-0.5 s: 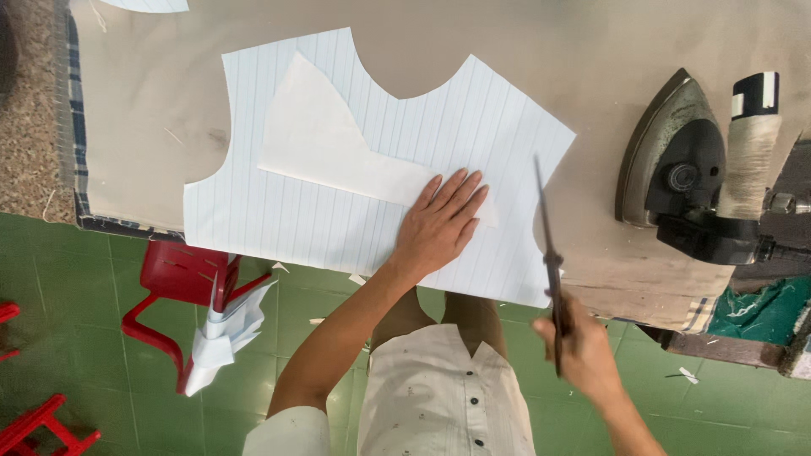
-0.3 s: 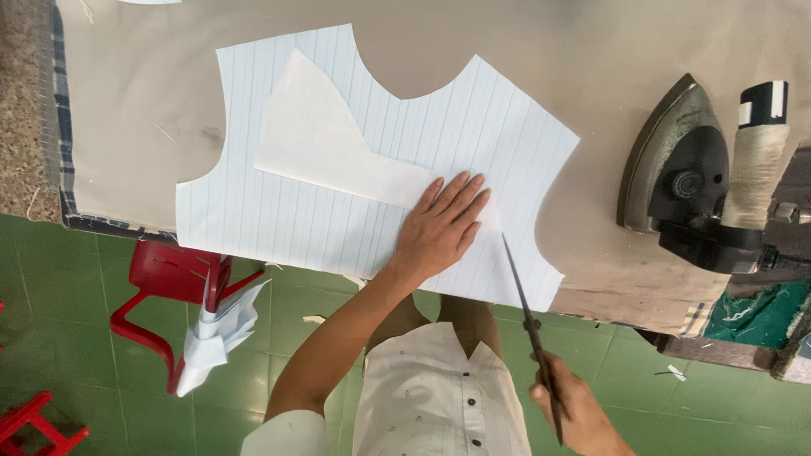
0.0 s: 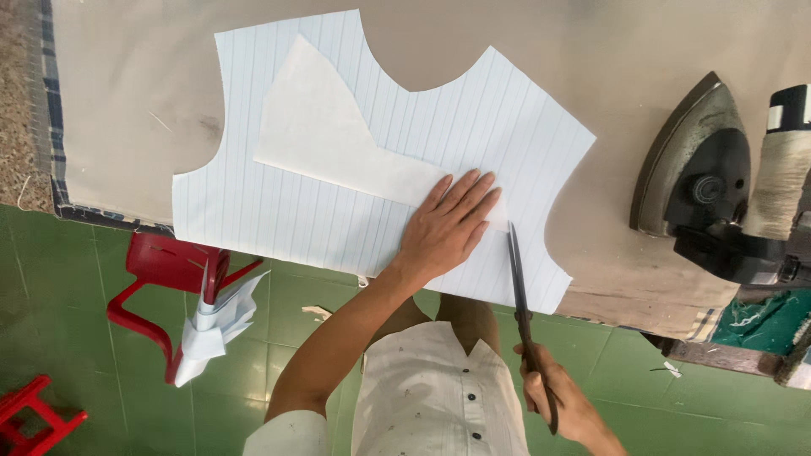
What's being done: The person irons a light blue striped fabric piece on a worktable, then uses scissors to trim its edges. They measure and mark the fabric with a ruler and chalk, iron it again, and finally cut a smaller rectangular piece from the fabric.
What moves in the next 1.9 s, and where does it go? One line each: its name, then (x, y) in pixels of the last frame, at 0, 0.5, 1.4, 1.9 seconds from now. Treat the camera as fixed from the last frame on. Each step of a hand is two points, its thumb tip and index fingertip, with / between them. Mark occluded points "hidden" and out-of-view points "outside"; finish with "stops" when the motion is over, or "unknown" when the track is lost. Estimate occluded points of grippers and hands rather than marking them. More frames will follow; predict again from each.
large black tailor's scissors: (523, 317) (514, 305) stops
right hand: (527, 368)/(511, 353) (514, 359)/(502, 342) stops

